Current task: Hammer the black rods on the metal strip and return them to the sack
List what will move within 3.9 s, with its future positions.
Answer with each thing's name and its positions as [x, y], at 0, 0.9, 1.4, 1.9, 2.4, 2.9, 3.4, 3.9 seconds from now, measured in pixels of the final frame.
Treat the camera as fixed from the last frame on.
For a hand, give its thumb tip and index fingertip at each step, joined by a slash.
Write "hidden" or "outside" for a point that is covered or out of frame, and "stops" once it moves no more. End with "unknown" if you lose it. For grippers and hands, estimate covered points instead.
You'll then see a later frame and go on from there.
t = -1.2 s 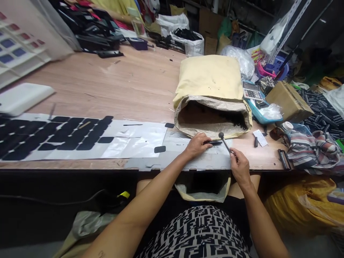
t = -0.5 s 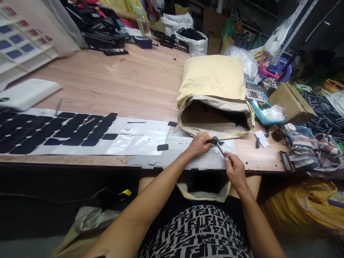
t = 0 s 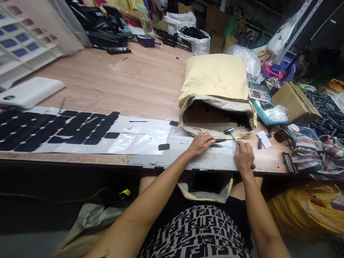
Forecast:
small hammer with black grip: [240, 147] [239, 148] [239, 148] [238, 148] [238, 148] [239, 148] [234, 156] [230, 156]
black rod: [217, 140] [215, 174] hidden hidden hidden hidden hidden hidden
left hand: [214, 140]/[214, 142] [211, 171]/[209, 173] [208, 180]/[209, 182] unknown
right hand: [240, 146]/[238, 141] [239, 147]/[237, 142] [239, 148]/[238, 142] [238, 148]/[237, 142] [238, 148]/[237, 142] [238, 147]/[237, 142] [236, 159]/[233, 151] [232, 159]/[228, 151]

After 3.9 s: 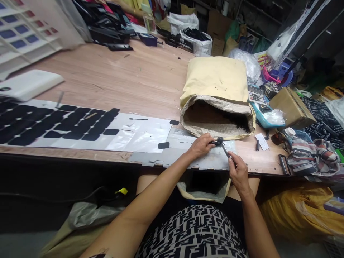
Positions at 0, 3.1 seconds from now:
small hammer with black grip: [229, 156] [237, 151]
left hand: [213, 145]/[215, 144] [210, 237]/[203, 245]
right hand: [230, 159]/[227, 152] [237, 152]/[236, 146]

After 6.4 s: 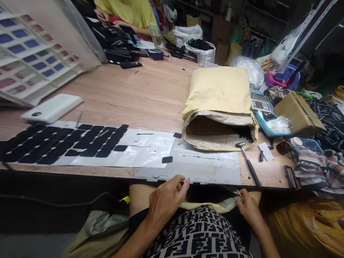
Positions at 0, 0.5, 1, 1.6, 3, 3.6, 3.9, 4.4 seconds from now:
small hammer with black grip: [249, 163] [249, 163] [249, 163] [237, 158] hidden hidden hidden hidden
cream sack with folded rim: [211, 199] [204, 198] [204, 198] [204, 198] hidden hidden hidden hidden
left hand: [187, 180]/[185, 181] [191, 133]/[189, 133] [188, 135]/[188, 135] [191, 133]/[189, 134] [192, 120]/[190, 116] [192, 122]/[191, 115] stops
right hand: [237, 198]/[238, 196] [251, 137]/[253, 141] [239, 128]/[237, 134] [241, 164]/[240, 162] [231, 62]/[230, 62] [228, 62]/[228, 65] [230, 63]/[234, 71] [230, 67]/[234, 69]

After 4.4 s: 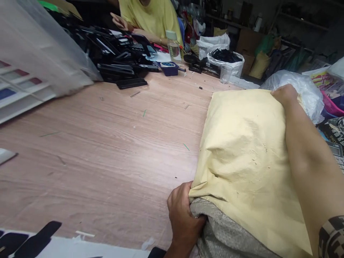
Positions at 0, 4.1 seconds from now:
left hand: [199, 206]/[196, 189] [199, 195]/[196, 173]

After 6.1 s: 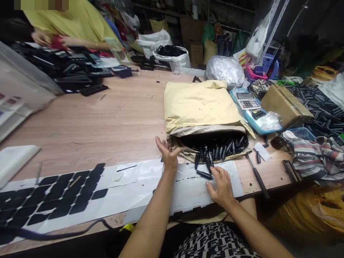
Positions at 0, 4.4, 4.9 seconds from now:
left hand: [179, 148]/[159, 137] [232, 205]/[234, 201] [217, 196]/[222, 192]

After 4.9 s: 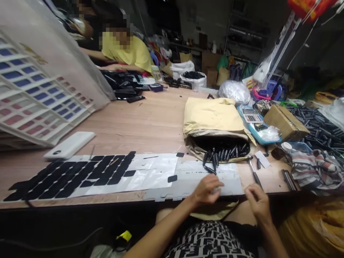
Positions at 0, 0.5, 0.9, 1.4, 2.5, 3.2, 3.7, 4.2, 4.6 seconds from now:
small hammer with black grip: [255, 174] [255, 177] [256, 181] [240, 195] [232, 185] [239, 174] [240, 179] stops
black rod: [210, 171] [210, 173] [215, 178] [218, 177] [218, 176] [218, 176] [219, 213] hidden hidden
left hand: [219, 191]/[223, 188] [210, 175]/[211, 172] [217, 180]/[218, 176] [220, 179]/[220, 176] [220, 178]/[220, 175] [220, 179]/[220, 176] [219, 208]/[221, 209] unknown
right hand: [247, 191]/[245, 197] [253, 181]/[256, 176] [254, 182]/[255, 184] [237, 197]/[236, 187] [232, 187]/[229, 176] [240, 176]/[236, 168] [238, 177]/[236, 169] stops

